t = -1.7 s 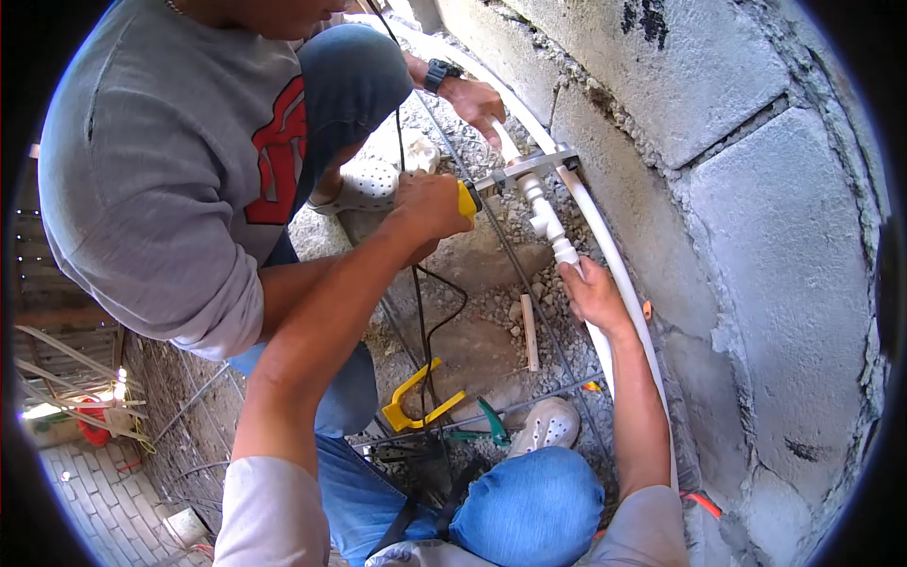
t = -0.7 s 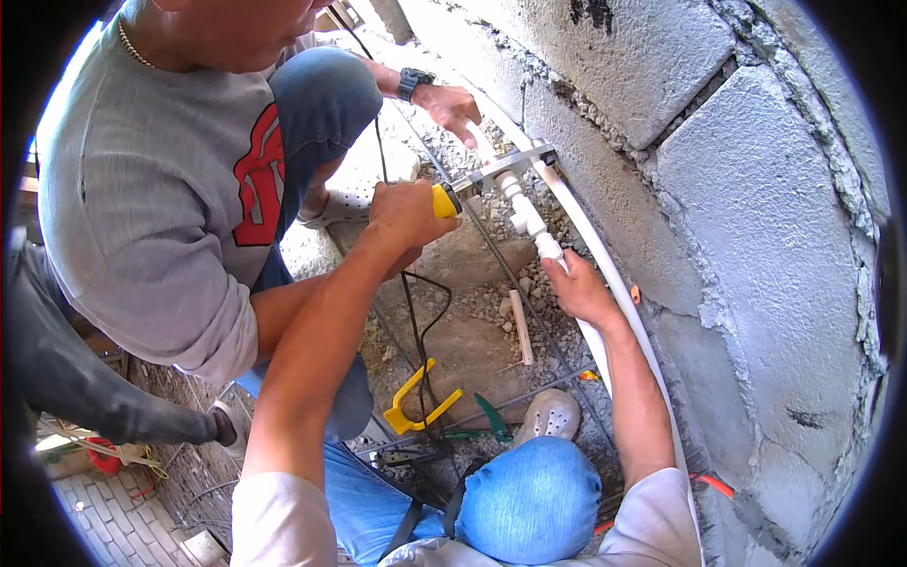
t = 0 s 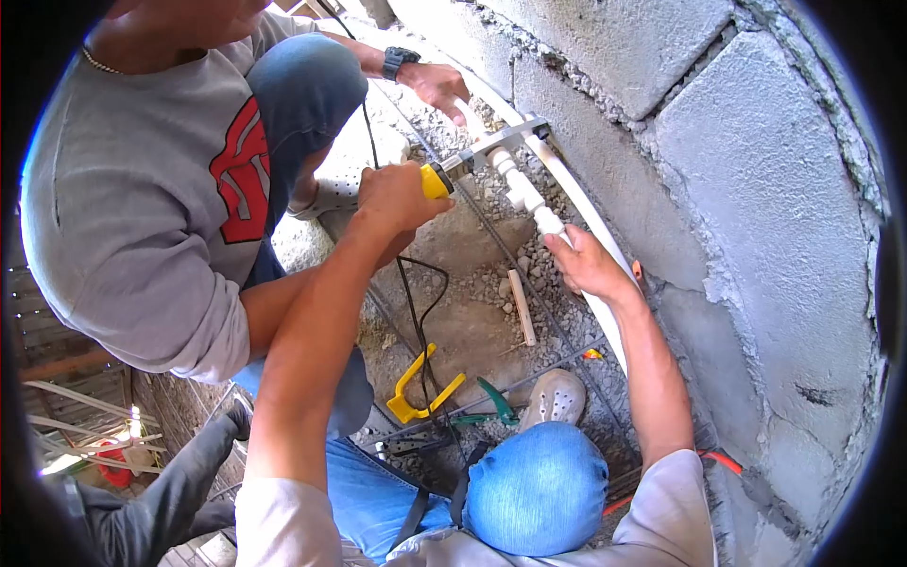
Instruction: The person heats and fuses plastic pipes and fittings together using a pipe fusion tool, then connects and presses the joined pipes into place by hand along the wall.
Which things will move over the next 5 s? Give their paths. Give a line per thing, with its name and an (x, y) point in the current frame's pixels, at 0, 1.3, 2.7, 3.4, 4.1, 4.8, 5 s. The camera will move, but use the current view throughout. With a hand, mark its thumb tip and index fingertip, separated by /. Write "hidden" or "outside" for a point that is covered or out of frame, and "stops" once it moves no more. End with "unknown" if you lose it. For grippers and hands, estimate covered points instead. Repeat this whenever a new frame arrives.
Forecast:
yellow pipe fusion tool: (448, 173) (428, 203) (398, 246) (396, 240) (394, 241) stops
white pipe with tee fitting: (524, 193) (534, 158) (520, 183) (523, 180) (531, 175) (541, 171) (541, 167)
left hand: (449, 208)/(415, 191) (411, 232)/(388, 209) (380, 274)/(362, 243) stops
right hand: (545, 237)/(550, 251) (566, 220)/(576, 221) (553, 234)/(567, 228) (554, 230)/(568, 228) (558, 228)/(570, 225) (564, 219)/(575, 214) (566, 219)/(576, 214)

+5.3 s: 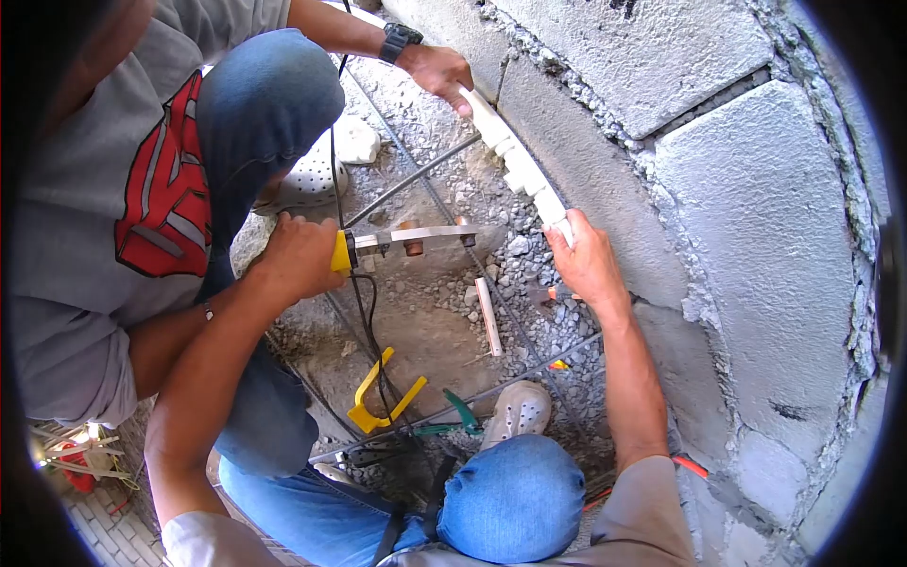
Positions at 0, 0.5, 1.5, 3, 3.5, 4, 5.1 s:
yellow pipe fusion tool: (360, 247) (353, 244) (206, 135) stops
left hand: (340, 283)/(322, 243) (334, 281)/(317, 239) (454, 88)/(473, 67) (436, 96)/(438, 95) (444, 110)/(445, 102) stops

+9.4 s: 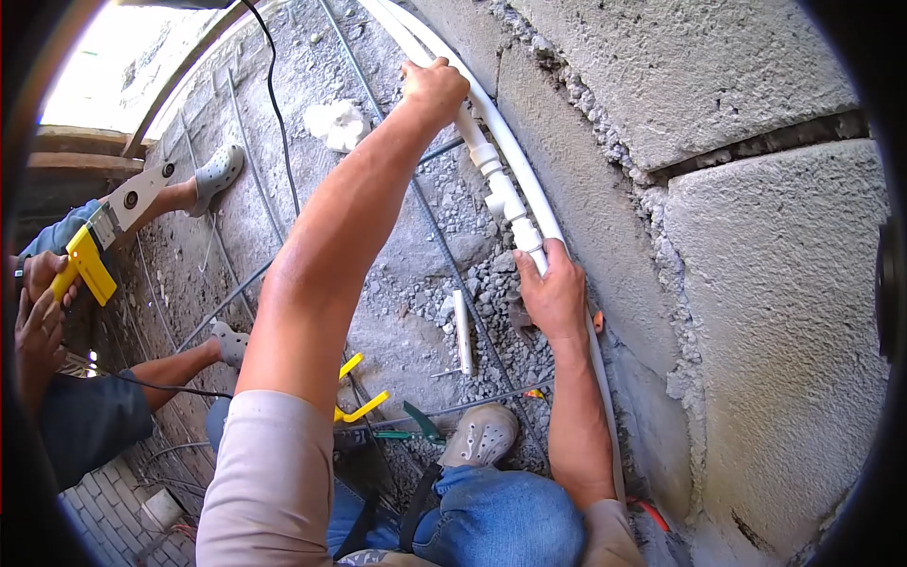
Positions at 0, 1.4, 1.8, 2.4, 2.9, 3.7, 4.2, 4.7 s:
white pipe with tee fitting: (505, 197) (505, 197) (505, 197) (507, 196) (506, 196) (481, 207) (478, 209) (507, 196)
left hand: (442, 108)/(450, 95) (444, 110)/(452, 94) (444, 108)/(452, 93) (445, 109)/(454, 96) (448, 106)/(454, 96) (422, 72)/(416, 78) (413, 52)/(425, 71) (433, 47)/(448, 66)
right hand: (520, 253)/(537, 254) (520, 253)/(537, 252) (519, 253)/(538, 254) (519, 252)/(537, 253) (519, 251)/(536, 253) (506, 269)/(510, 264) (500, 265)/(497, 279) (528, 249)/(525, 268)

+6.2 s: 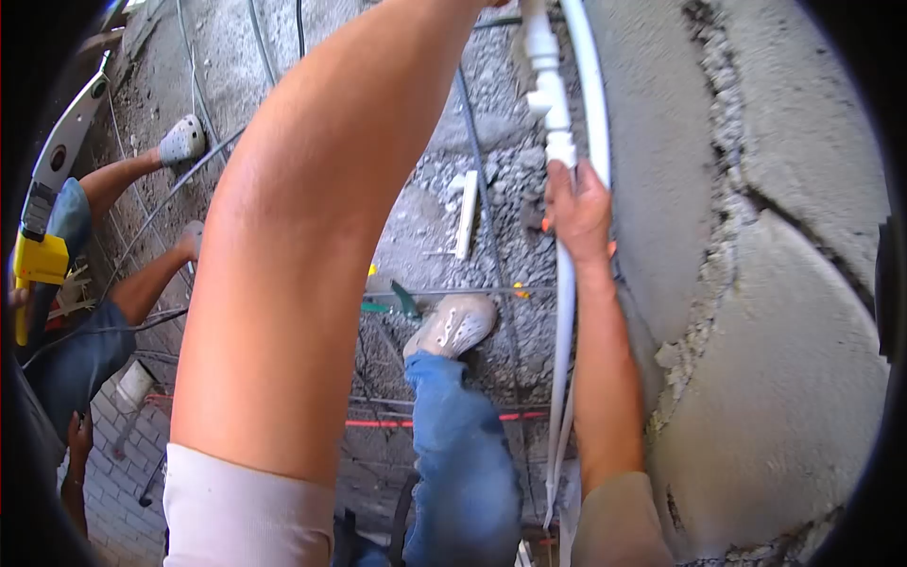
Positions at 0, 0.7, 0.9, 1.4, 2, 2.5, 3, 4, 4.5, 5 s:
white pipe with tee fitting: (551, 99) (556, 103) (557, 105) (586, 95) (588, 96) (588, 98) (586, 98) (554, 94) stops
right hand: (549, 159)/(549, 171) (557, 165)/(555, 170) (555, 165)/(552, 170) (571, 155)/(576, 153) (574, 153)/(578, 153) (575, 151)/(579, 155) (574, 154)/(586, 155) (541, 142)/(552, 152) stops

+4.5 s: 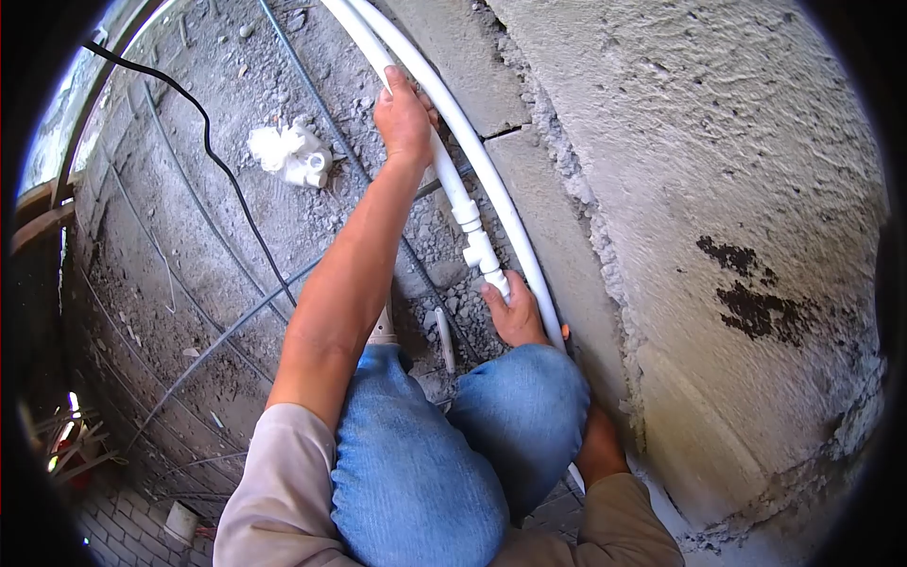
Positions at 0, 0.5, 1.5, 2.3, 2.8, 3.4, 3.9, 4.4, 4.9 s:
right hand: (482, 284)/(494, 278) (483, 283)/(495, 278) (485, 281)/(494, 280) (486, 276)/(502, 273) (504, 319)/(503, 327) (502, 314)/(510, 325) stops

